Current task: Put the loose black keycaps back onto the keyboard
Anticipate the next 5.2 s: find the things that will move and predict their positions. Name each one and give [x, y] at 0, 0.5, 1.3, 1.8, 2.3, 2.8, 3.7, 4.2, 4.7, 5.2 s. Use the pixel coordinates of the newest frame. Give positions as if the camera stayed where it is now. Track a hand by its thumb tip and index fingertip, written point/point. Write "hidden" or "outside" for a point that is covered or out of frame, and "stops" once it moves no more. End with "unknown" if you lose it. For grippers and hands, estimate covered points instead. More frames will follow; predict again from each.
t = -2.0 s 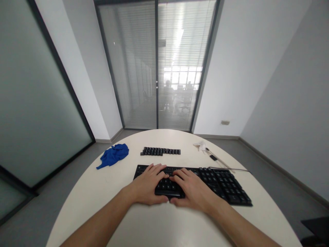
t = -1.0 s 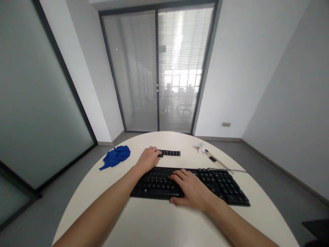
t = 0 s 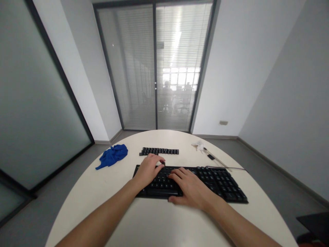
black keyboard: [187, 183] [187, 183] [187, 183] [187, 183] [187, 183] [189, 183] [195, 185] [199, 187] [201, 188] [205, 196]
small black keycap: [163, 163] [162, 171] [164, 174] [165, 175] hidden hidden hidden hidden hidden hidden
small black keycap: [157, 154] [157, 154] [157, 154] [157, 154] [157, 154] [157, 154] [157, 154] [157, 154] [162, 155] [163, 172]
left hand: [163, 165]/[165, 163] [161, 174]/[164, 171] [163, 175]/[166, 175] [162, 176]/[167, 176] [159, 191]/[164, 176] [159, 202]/[165, 176] [158, 166]/[160, 160] [157, 155]/[159, 155] [161, 157]/[163, 156] [163, 174]/[166, 172]
right hand: [171, 201]/[168, 179] [171, 202]/[168, 179] [171, 201]/[167, 178] [171, 201]/[167, 178] [170, 203]/[163, 176] [172, 202]/[165, 178] [179, 202]/[173, 181] [185, 206]/[176, 179] [187, 209]/[178, 180] [192, 221]/[182, 188]

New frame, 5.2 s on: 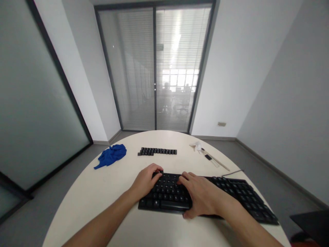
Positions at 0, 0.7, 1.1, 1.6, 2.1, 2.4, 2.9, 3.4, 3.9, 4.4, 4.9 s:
black keyboard: [202, 196] [199, 187] [197, 186] stops
small black keycap: [160, 172] [160, 174] [160, 174] [165, 179] [170, 180] [170, 180] [168, 179] hidden hidden hidden hidden
left hand: [161, 173]/[163, 172] [160, 176]/[162, 174] [159, 176]/[162, 173] [165, 181]/[167, 178] [168, 181]/[171, 181] [168, 182]/[172, 182] [164, 178]/[169, 177] [170, 206]/[171, 185] [170, 214]/[170, 185] [170, 209]/[170, 185] [152, 161]/[153, 159]
right hand: [188, 219]/[179, 187] [191, 210]/[179, 183] [182, 206]/[177, 181] [178, 209]/[175, 181] [179, 206]/[174, 181] [176, 190]/[174, 180] [176, 188]/[172, 182] [177, 211]/[171, 185] [177, 209]/[171, 187] [177, 209]/[171, 186] [177, 212]/[170, 183]

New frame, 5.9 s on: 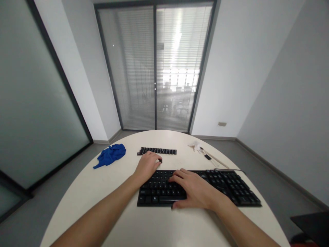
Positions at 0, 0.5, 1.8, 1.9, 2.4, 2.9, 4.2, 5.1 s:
small black keycap: [160, 161] [161, 176] [165, 180] [165, 181] [164, 181] hidden hidden hidden
left hand: [159, 163]/[161, 161] [159, 178]/[162, 174] [163, 181]/[167, 181] [163, 181]/[166, 181] [160, 187]/[166, 183] [160, 188]/[165, 183] [153, 167]/[155, 164] [153, 160]/[156, 156]
right hand: [174, 209]/[170, 183] [172, 196]/[170, 182] [170, 191]/[169, 182] [170, 191]/[169, 182] [170, 193]/[165, 182] [172, 203]/[164, 184] [172, 208]/[164, 184] [172, 209]/[163, 183]

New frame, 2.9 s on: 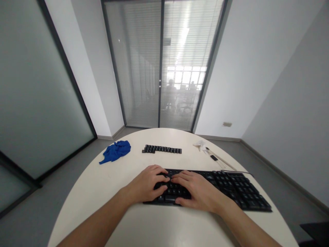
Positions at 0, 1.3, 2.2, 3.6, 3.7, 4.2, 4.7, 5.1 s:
small black keycap: [154, 152] [154, 152] [159, 155] [168, 180] [168, 180] [168, 180] [169, 179] [167, 177]
left hand: [166, 188]/[171, 183] [159, 165]/[161, 163] [158, 158]/[162, 155] [166, 180]/[169, 182] [166, 180]/[169, 181] [166, 179]/[167, 182] [167, 181]/[169, 183] [162, 176]/[167, 174]
right hand: [178, 203]/[171, 183] [178, 208]/[170, 184] stops

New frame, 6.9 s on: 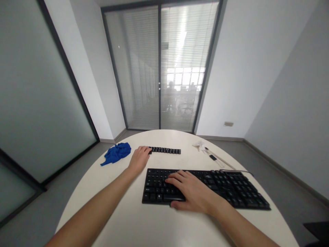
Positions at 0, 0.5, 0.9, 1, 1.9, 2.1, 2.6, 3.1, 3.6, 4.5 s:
small black keycap: [150, 153] [155, 155] [160, 172] [159, 174] [161, 179] [160, 177] hidden hidden hidden hidden
left hand: [148, 156]/[152, 151] [154, 157]/[157, 155] [158, 174]/[161, 171] [158, 176]/[161, 174] [159, 179]/[164, 181] [159, 176]/[164, 178] [159, 176]/[161, 171] [158, 176]/[160, 167] [158, 177]/[158, 168] [146, 154]/[150, 150]
right hand: [173, 207]/[165, 182] [173, 208]/[166, 183] [172, 206]/[165, 183] [172, 206]/[165, 183] [169, 204]/[163, 182] [167, 204]/[160, 180] stops

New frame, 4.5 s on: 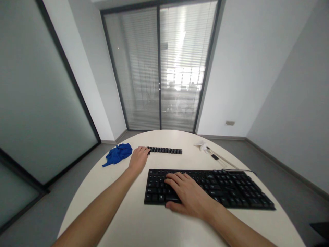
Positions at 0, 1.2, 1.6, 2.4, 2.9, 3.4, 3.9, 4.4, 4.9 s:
small black keycap: [149, 153] [155, 176] [156, 179] [157, 179] hidden hidden hidden hidden hidden
left hand: [147, 155]/[152, 151] [155, 179]/[157, 176] [157, 179]/[158, 182] [157, 178]/[160, 181] [156, 176]/[157, 168] [156, 176]/[157, 167] [154, 174]/[155, 165] [143, 159]/[145, 152] [145, 158]/[147, 156]
right hand: [168, 206]/[164, 182] [165, 201]/[162, 179] [163, 203]/[158, 180] [162, 203]/[158, 181] [162, 203]/[156, 180] [162, 203]/[156, 180] [162, 203]/[156, 181] [164, 206]/[159, 180] [163, 206]/[159, 180]

